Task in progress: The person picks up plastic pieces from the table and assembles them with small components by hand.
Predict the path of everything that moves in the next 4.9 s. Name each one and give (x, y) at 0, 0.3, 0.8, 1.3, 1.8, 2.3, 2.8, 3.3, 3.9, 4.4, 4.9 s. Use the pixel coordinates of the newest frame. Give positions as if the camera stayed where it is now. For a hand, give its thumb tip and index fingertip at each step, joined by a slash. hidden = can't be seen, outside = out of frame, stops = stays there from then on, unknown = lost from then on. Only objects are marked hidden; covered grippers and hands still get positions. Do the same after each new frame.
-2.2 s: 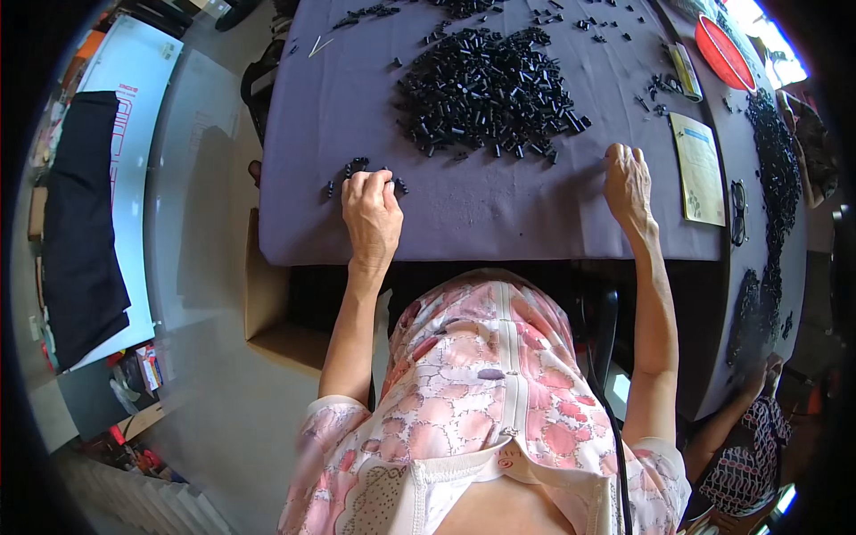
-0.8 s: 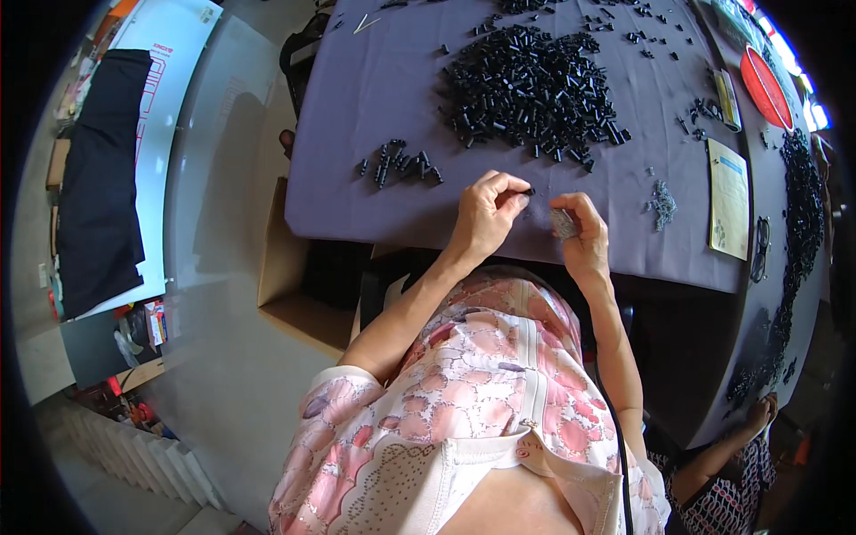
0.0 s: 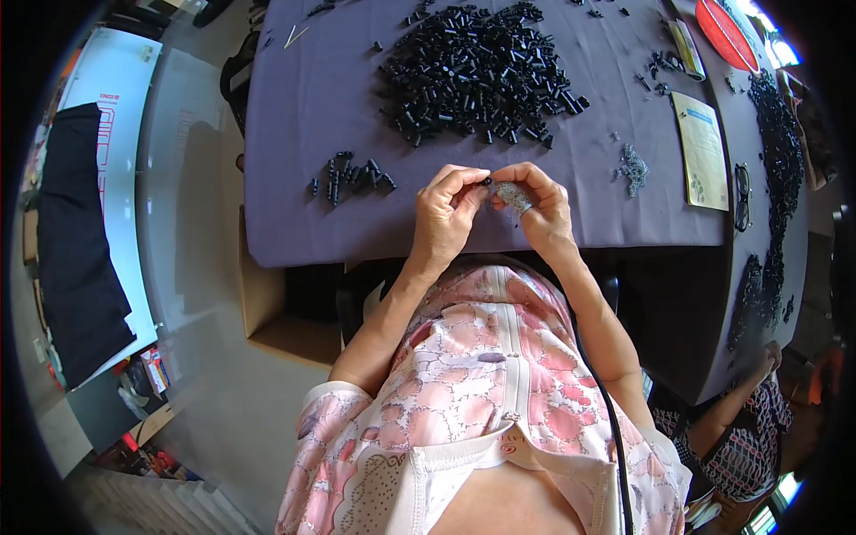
black plastic piece: (486, 181) (485, 190) (459, 168) (463, 169) (460, 166) (456, 161) (452, 162) (455, 164) (470, 169) (472, 164) (477, 165)
small black plastic insert: hidden hidden hidden hidden hidden hidden hidden (465, 136) (478, 169) (481, 172) (484, 172)
left hand: (483, 189)/(486, 176) (482, 196)/(484, 183) (462, 177)/(460, 167) (462, 176)/(458, 166) (461, 173)/(457, 162) (456, 169)/(454, 157) (452, 169)/(450, 157) (454, 168)/(453, 157) (468, 172)/(471, 162) (468, 166)/(470, 153) (473, 168)/(476, 150)
right hand: (509, 200)/(495, 181) (510, 202)/(494, 183) (484, 171)/(476, 156) (487, 155)/(476, 136) (486, 160)/(473, 140) (468, 158)/(464, 146) (484, 158)/(472, 144) (492, 173)/(478, 147) (495, 182)/(488, 163) (504, 187)/(495, 171) (508, 189)/(497, 169)

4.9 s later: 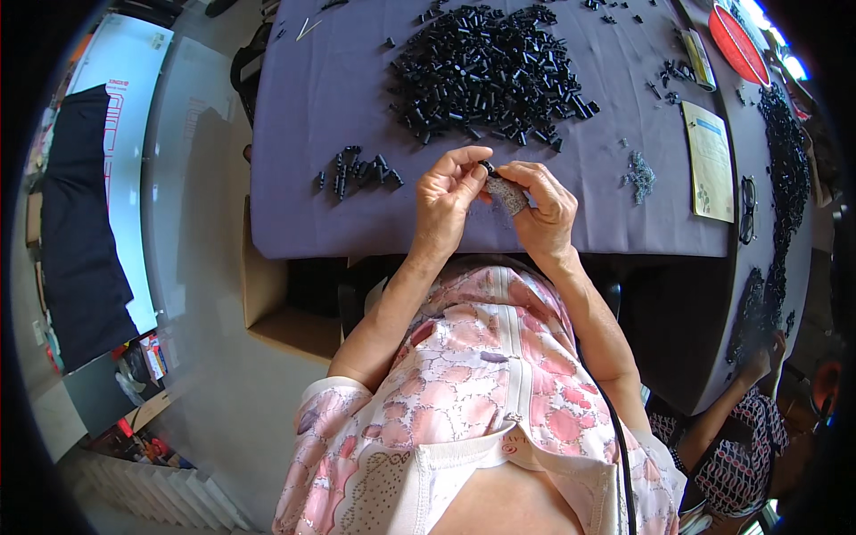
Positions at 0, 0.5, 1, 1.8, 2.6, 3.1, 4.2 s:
small black plastic insert: (492, 173) (492, 174) (495, 172) (497, 173) (498, 189) (497, 184) (492, 178)
left hand: (481, 168)/(485, 150) (476, 169)/(481, 153) (480, 167)/(483, 151) (483, 171)/(487, 154) (487, 182)/(476, 158) (485, 175)/(480, 164) (492, 182)/(486, 162)
right hand: (515, 190)/(505, 170) (510, 191)/(505, 175) (513, 193)/(510, 177) (517, 194)/(509, 181) (483, 209)/(485, 170) (497, 196)/(506, 184) (506, 205)/(505, 184)

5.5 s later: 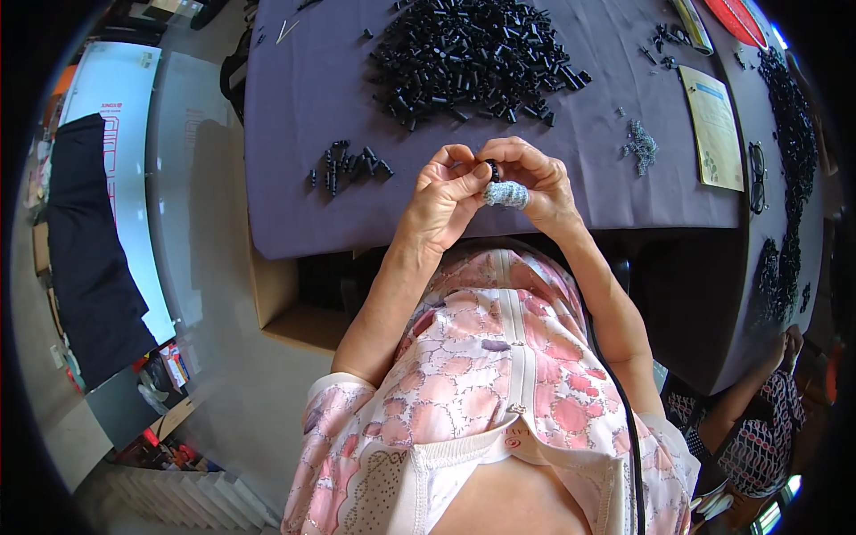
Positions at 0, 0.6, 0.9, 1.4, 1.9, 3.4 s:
bunch of assembled black plastic pieces: (348, 166) (348, 166) (348, 166) (371, 163) (345, 160) hidden
left hand: (480, 166)/(469, 150) (478, 166)/(467, 153) (432, 166)/(427, 157) (388, 167)/(357, 134) (399, 146)/(367, 132) (266, 147)/(268, 138)
right hand: (486, 187)/(483, 161) (486, 183)/(483, 160) (485, 196)/(464, 150) (405, 153)/(377, 129) (445, 163)/(409, 142) (440, 176)/(414, 163)

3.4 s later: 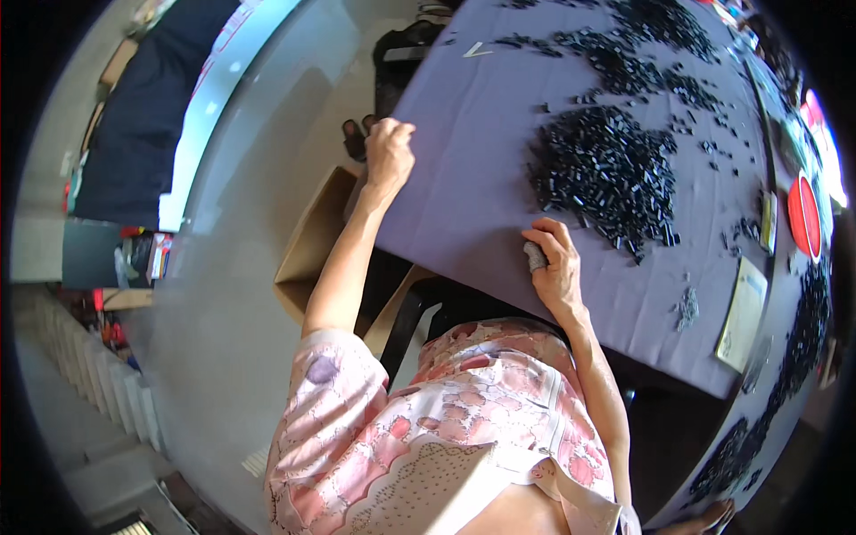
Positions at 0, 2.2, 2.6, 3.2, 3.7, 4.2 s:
left hand: (404, 134)/(411, 128) (567, 238)/(582, 226) (569, 236)/(582, 222) (571, 245)/(579, 230) (580, 250)/(581, 229) (570, 237)/(577, 226)
right hand: (540, 254)/(530, 233) (669, 297)/(673, 275) (669, 282)/(672, 267) (668, 286)/(667, 275) (671, 297)/(671, 279) (665, 296)/(666, 280)

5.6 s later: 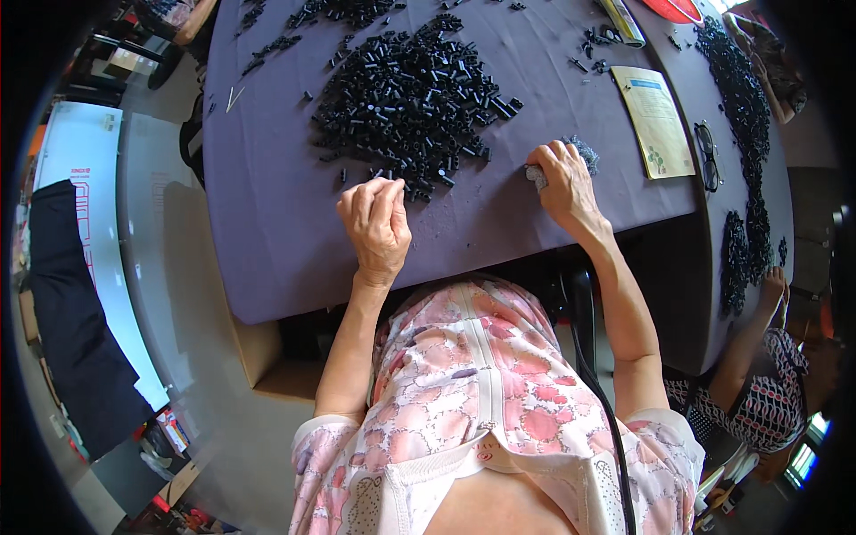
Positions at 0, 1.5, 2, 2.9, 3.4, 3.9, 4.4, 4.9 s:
left hand: (402, 191)/(401, 181) (499, 188)/(492, 192) (497, 186)/(489, 192) (489, 181)/(483, 188) (480, 179)/(482, 188) (481, 181)/(479, 195) (471, 171)/(475, 187) (475, 174)/(478, 187)
right hand: (545, 178)/(532, 159) (514, 197)/(507, 198) (511, 204)/(499, 195) (504, 200)/(495, 186) (495, 196)/(490, 187) (504, 206)/(493, 189) (495, 199)/(491, 183) (493, 201)/(488, 188)

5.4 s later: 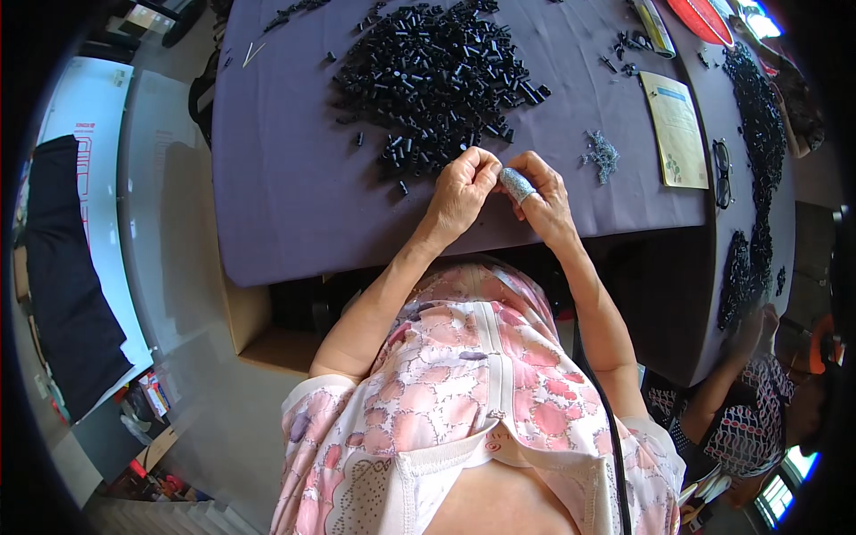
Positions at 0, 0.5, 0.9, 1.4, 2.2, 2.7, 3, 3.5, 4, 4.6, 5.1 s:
black plastic piece: hidden hidden hidden hidden (443, 192) (451, 188) (458, 196) (461, 200) (480, 187) (466, 185) (465, 183)
left hand: (497, 164)/(496, 172) (493, 155)/(494, 168) (495, 169)/(492, 183) (451, 192)/(452, 209) (439, 197)/(433, 191) (451, 194)/(452, 179) (447, 185)/(450, 178) (454, 190)/(458, 187) (467, 178)/(473, 181) (455, 177)/(465, 177) (453, 177)/(463, 175)
right hand: (512, 183)/(508, 175) (536, 174)/(537, 162) (552, 177)/(548, 156) (490, 221)/(472, 199) (476, 210)/(458, 184) (483, 210)/(466, 186) (488, 211)/(472, 189) (476, 209)/(473, 196) (487, 193)/(489, 187) (492, 162)/(464, 137) (518, 155)/(499, 131)

